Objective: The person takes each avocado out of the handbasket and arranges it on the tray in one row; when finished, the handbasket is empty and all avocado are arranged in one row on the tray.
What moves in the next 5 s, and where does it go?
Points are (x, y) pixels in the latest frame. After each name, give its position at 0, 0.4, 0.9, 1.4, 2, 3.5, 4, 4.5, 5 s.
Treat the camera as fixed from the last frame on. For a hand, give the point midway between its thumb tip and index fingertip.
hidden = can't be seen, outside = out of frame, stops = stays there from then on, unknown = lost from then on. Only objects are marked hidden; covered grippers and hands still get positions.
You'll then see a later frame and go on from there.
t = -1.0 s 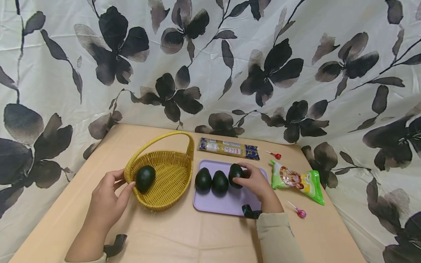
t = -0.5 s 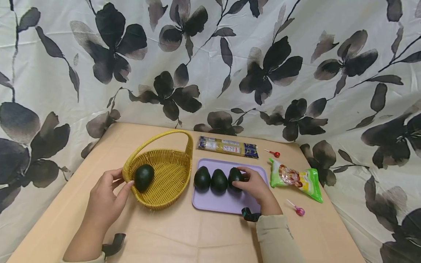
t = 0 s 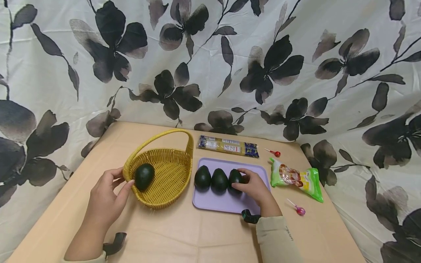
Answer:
right hand: (233, 177) (235, 176) (237, 176) (239, 172) (227, 162) (179, 158) (168, 157) (159, 154) (151, 158)

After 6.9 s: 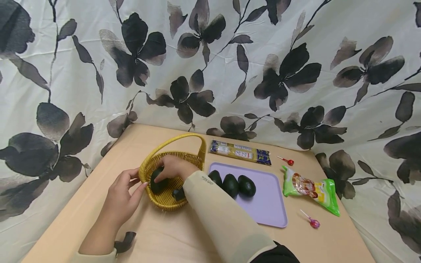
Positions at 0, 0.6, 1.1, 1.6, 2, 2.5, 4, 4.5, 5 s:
dark green avocado: (159, 180) (165, 175) (175, 171) (185, 165) (194, 169) (208, 171) (252, 174) (262, 177) (265, 181)
right hand: (152, 175) (159, 176) (166, 174) (176, 168) (184, 169) (197, 171) (249, 171) (261, 173) (264, 177)

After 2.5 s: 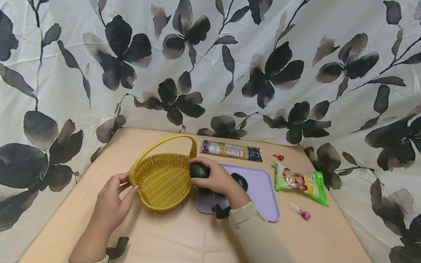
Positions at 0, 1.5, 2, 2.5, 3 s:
dark green avocado: (199, 171) (242, 171) (252, 174) (255, 178) (256, 184)
right hand: (188, 171) (239, 169) (251, 170) (255, 173) (256, 180)

